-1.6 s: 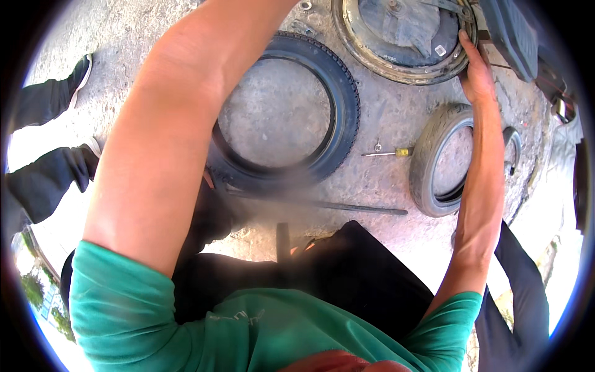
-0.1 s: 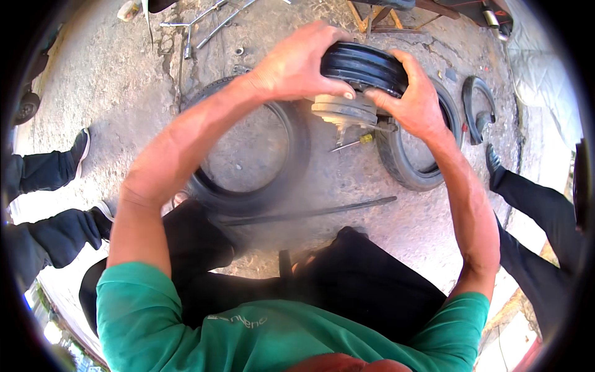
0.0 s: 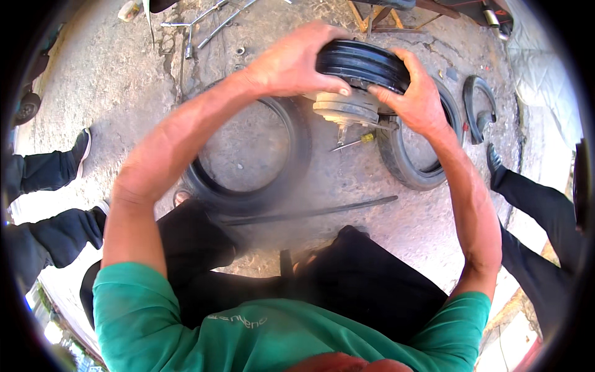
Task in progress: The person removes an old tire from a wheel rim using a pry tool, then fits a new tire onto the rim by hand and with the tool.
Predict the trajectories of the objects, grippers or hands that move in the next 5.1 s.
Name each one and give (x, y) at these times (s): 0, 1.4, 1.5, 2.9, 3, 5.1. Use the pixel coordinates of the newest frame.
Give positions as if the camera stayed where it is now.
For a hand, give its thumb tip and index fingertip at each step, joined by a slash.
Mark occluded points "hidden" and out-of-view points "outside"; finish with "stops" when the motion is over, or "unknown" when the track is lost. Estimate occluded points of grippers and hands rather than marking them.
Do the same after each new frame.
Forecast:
metal wheel rim with hub motor: (359, 86) (362, 119) (364, 119) (354, 107) (354, 106) (380, 96)
new black tire with red stripe: (244, 144) (367, 102) (365, 101) (347, 91) (346, 93) (366, 91)
left hand: (340, 89)/(345, 35) (318, 94)/(321, 24) (318, 94)/(322, 24) (298, 92)/(303, 30) (298, 86)/(303, 28) (341, 79)/(326, 12)
right hand: (371, 90)/(390, 53) (435, 41)/(385, 46) (435, 46)/(388, 50) (407, 129)/(417, 73) (406, 130)/(418, 74) (427, 95)/(437, 70)

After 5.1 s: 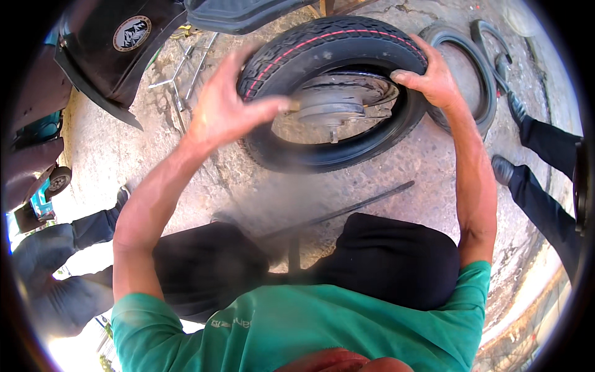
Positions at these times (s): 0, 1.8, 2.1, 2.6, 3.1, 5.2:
metal wheel rim with hub motor: (335, 100) (352, 89) (363, 81) (367, 71) (370, 68) (382, 65)
new black tire with red stripe: (332, 93) (349, 72) (354, 76) (354, 68) (355, 65) (366, 59)
left hand: (284, 105)/(250, 43) (291, 87)/(279, 40) (296, 64)/(284, 32) (306, 43)/(292, 18) (304, 41)/(290, 21) (319, 42)/(301, 18)
right hand: (395, 73)/(403, 36) (458, 68)/(427, 55) (447, 38)/(432, 38) (443, 38)/(427, 30) (451, 50)/(429, 38) outside/(390, 6)

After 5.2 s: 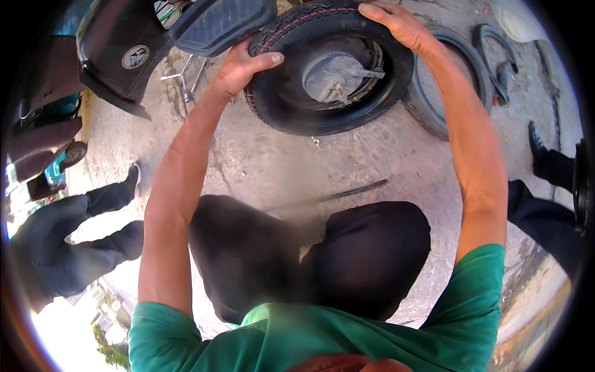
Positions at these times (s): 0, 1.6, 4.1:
new black tire with red stripe: (330, 68) (328, 77) (335, 83)
left hand: (280, 57)/(276, 33) (286, 57)/(272, 39) (291, 46)/(279, 26)
right hand: (362, 9)/(365, 14) outside/(292, 7) (368, 35)/(334, 3)

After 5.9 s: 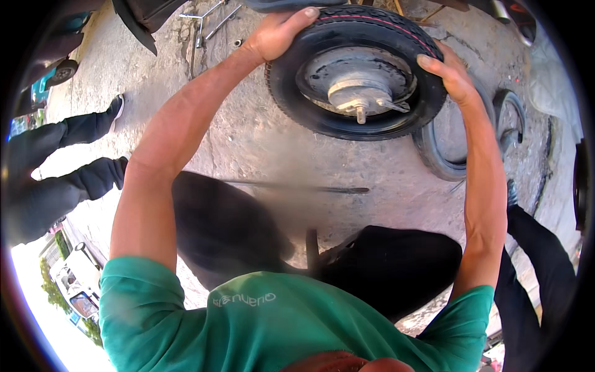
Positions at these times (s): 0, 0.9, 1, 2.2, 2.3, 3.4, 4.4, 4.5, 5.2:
metal wheel rim with hub motor: (358, 84) (354, 87) (357, 84) (357, 78) (354, 87) (362, 84) (382, 91) (387, 87) (394, 93)
new black tire with red stripe: (355, 73) (356, 71) (359, 70) (362, 64) (358, 71) (357, 73) (379, 69) (385, 64) (399, 75)
left hand: (312, 10)/(315, 19) (278, 7)/(280, 14) (272, 10)/(277, 16) (249, 18)/(259, 17) (255, 14)/(263, 14) (298, 198)/(287, 185) (236, 114)/(238, 106) (256, 95)/(259, 83) (363, 46)/(391, 23)
right hand: (425, 60)/(414, 43) (410, 58)/(395, 35) (410, 59)/(398, 31) (406, 74)/(404, 36) (410, 72)/(406, 36) (423, 71)/(409, 35) (402, 73)/(394, 37) (402, 72)/(396, 39) (405, 71)/(395, 49)

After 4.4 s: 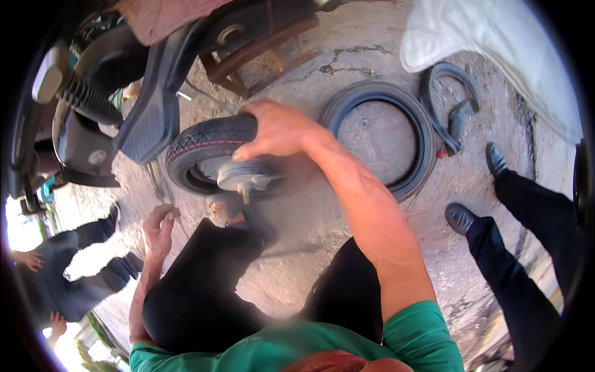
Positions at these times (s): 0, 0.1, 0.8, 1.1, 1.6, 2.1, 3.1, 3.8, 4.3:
metal wheel rim with hub motor: (242, 174) (247, 167) (257, 169) (244, 170) (236, 167) (239, 169) (240, 160) (240, 162) (248, 154)
new black tire with red stripe: (232, 156) (238, 148) (256, 149) (238, 159) (233, 159) (238, 162) (240, 154) (241, 156) (252, 144)
left hand: (170, 215)/(172, 208) (170, 204)/(171, 194) (198, 155)/(205, 126) (215, 141)/(212, 106) (251, 114)/(241, 103) (258, 104)/(235, 110) (266, 93)/(244, 94) (278, 88)/(249, 91) (293, 239)/(307, 224)
right hand: (246, 153)/(250, 110) (247, 151)/(252, 111) (245, 151)/(253, 122) (248, 149)/(248, 113) (252, 147)/(252, 105) (259, 146)/(257, 109) (280, 134)/(281, 102) (269, 126)/(270, 104) (252, 128)/(259, 105)

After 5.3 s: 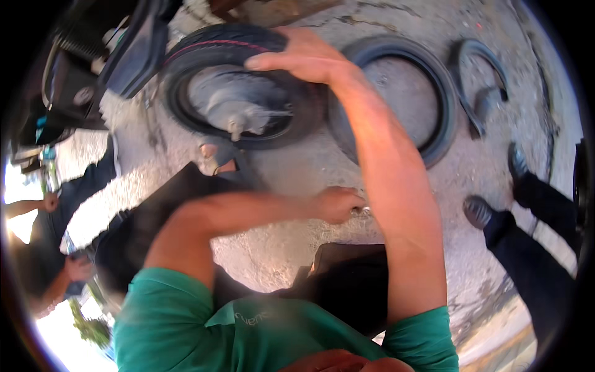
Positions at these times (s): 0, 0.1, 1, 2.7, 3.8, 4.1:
metal wheel rim with hub motor: (237, 100) (225, 107) (242, 98) (257, 99) (275, 91) (268, 84)
new black tire with red stripe: (240, 86) (228, 94) (242, 91) (255, 90) (271, 79) (268, 84)
short flat metal tire lever: (358, 208) (350, 210) (333, 169) (210, 103) (222, 99) (234, 107)
left hand: (351, 214)/(355, 210) (332, 215)/(336, 211) (316, 191)/(312, 189) (194, 108)/(209, 103) (206, 110)/(216, 100) (222, 127)/(229, 124)
right hand: (238, 73)/(253, 41) (243, 71)/(250, 43) (282, 53)/(289, 41) (297, 54)/(294, 37) (321, 50)/(319, 31) (324, 48)/(316, 31)

